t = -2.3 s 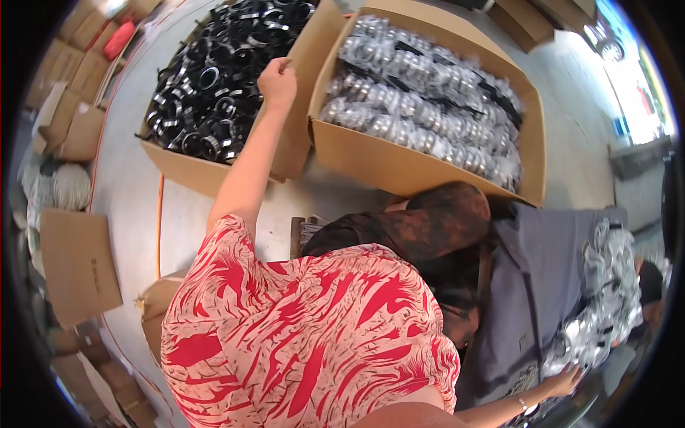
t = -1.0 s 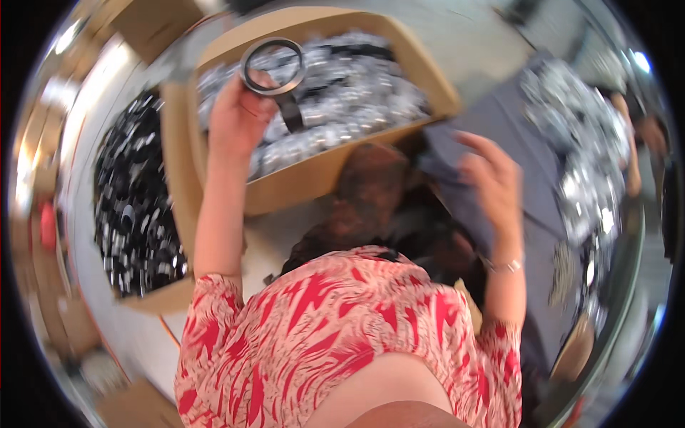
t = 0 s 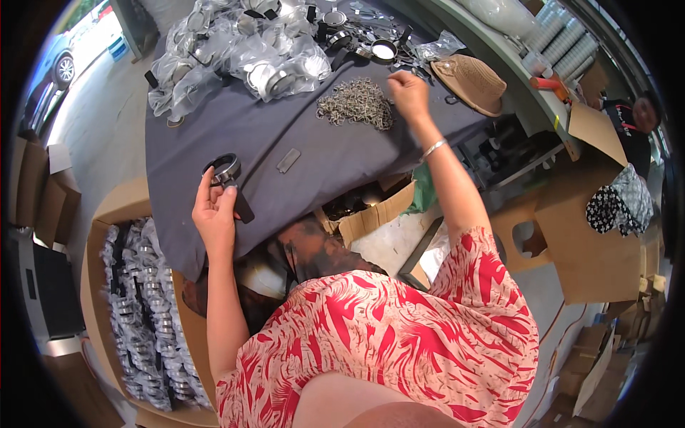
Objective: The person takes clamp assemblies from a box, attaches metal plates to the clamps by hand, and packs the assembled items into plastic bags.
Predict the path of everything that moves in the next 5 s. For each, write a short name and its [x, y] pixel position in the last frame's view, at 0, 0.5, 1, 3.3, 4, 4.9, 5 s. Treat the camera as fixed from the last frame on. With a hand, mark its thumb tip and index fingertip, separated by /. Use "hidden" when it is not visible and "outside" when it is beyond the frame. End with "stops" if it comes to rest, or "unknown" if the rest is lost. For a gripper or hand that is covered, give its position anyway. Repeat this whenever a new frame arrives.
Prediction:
round metal plate: hidden hidden [415, 53] [228, 158] [223, 162] stops
left hand: [229, 188]/[213, 169] [233, 190]/[213, 170] [233, 186]/[213, 167] [227, 173]/[228, 165] [220, 177]/[221, 166] stops
right hand: [388, 80]/[388, 78] [396, 65]/[397, 66] [414, 59]/[418, 60] [274, 144]/[270, 136] [399, 97]/[398, 93] stops

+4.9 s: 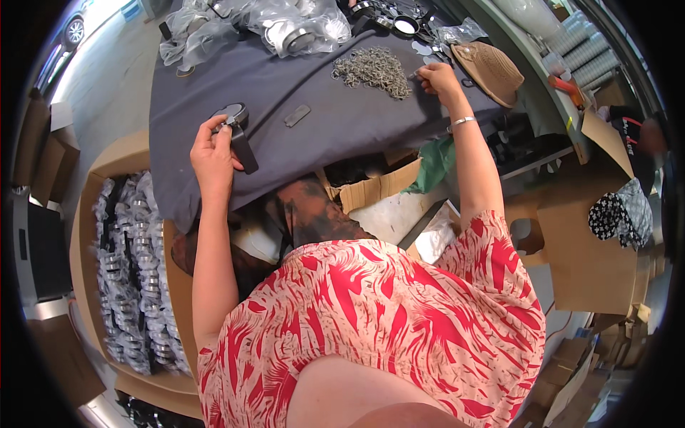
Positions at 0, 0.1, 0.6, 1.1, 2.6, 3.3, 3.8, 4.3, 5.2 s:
right hand: [420, 70]/[417, 73] [420, 70]/[418, 73] [426, 87]/[429, 85] [423, 89]/[424, 90] [241, 118]/[243, 114] [269, 112]/[273, 111] [396, 90]/[399, 87] [431, 75]/[431, 75] [409, 72]/[411, 71]

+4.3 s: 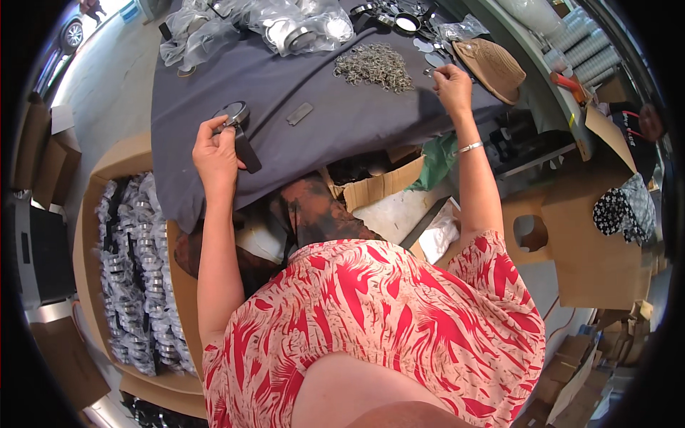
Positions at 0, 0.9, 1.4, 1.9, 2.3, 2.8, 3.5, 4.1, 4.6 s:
small metal pin: hidden hidden [420, 73] [390, 78] [358, 85] [302, 101] [239, 114] [240, 117] hidden
right hand: [432, 72]/[432, 72] [410, 70]/[412, 68] [426, 69]/[429, 72] [410, 75]/[408, 74] [415, 72]/[414, 70] [307, 91]/[306, 92] [247, 112]/[248, 117] [244, 115]/[249, 123] [242, 129]/[249, 114]

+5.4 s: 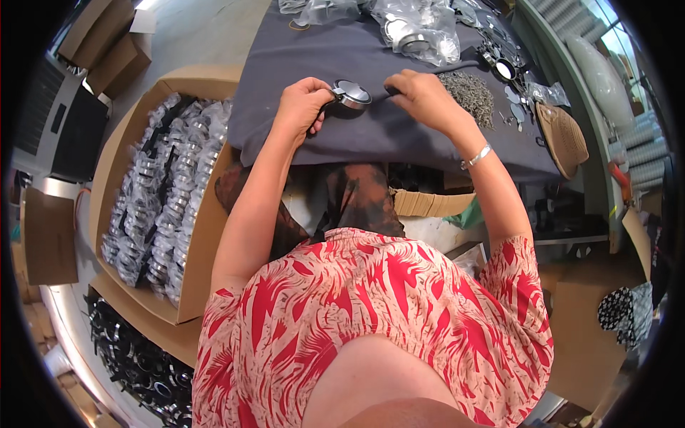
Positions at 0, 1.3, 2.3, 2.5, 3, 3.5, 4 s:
metal ring clamp with black handle: [348, 100] [339, 96] [482, 34] [470, 24] stops
black ring clamp with shiny lid: [503, 71] [503, 71] [503, 71] [503, 71] [499, 65] [489, 35] hidden
flat dark rectangular tool: [392, 91] [370, 77] [398, 108] stops
left hand: [330, 92]/[329, 94] [325, 97]/[319, 89] [360, 105]/[357, 98] [361, 108]/[358, 99] [359, 113]/[358, 102] [361, 110]/[359, 100] [282, 139]/[286, 127]
right hand: [399, 101]/[393, 88] [368, 80]/[372, 80] [506, 28]/[500, 31] [499, 59]/[502, 61] [497, 74]/[502, 73] [483, 49]/[495, 37] [323, 95]/[318, 91]

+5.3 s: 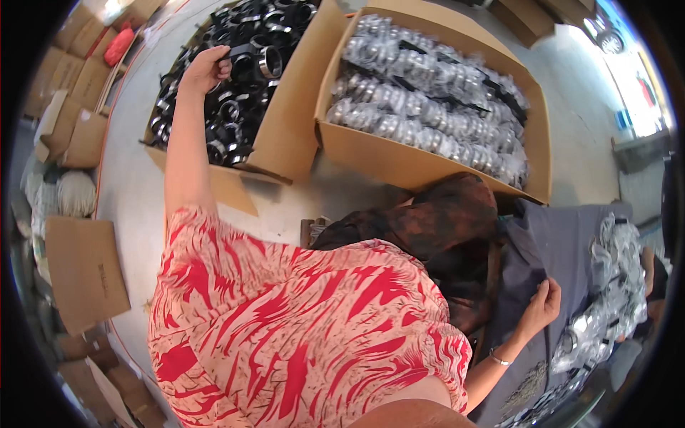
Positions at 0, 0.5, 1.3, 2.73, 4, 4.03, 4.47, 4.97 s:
metal ring clamp with black handle: [267, 61] [572, 252] [554, 298] stops
left hand: [230, 47]/[227, 54] [530, 254]/[529, 254] [546, 297]/[559, 290] [544, 307]/[564, 283] [539, 299]/[553, 286] [541, 302]/[556, 287] [543, 305]/[554, 298] [545, 306]/[555, 299]
right hand: [546, 279]/[544, 276] [548, 260]/[541, 265] [517, 413]/[516, 412] [559, 306]/[562, 307] [548, 309]/[552, 311] [547, 309]/[552, 311] [551, 310]/[555, 312] [553, 308]/[556, 310]

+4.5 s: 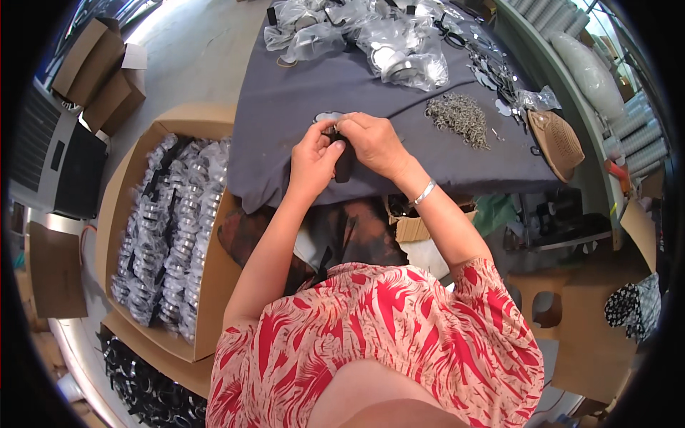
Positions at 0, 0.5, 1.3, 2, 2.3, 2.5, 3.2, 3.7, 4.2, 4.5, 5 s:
left hand: [341, 143]/[336, 124] [342, 141]/[336, 123] [327, 132]/[330, 125] [326, 130]/[329, 125] [325, 131]/[327, 124] [322, 130]/[326, 124] [333, 131]/[335, 128] [333, 130]/[336, 127] [336, 135]/[336, 128] [330, 132]/[332, 128] [328, 134]/[330, 129]
right hand: [345, 135]/[346, 128] [344, 127]/[346, 125] [484, 123]/[484, 122] [486, 145]/[488, 141] [492, 136]/[493, 135] [472, 126]/[472, 122] [347, 130]/[346, 124] [351, 130]/[345, 126] [348, 130]/[344, 129] [376, 126]/[379, 122] [496, 129]/[495, 130]

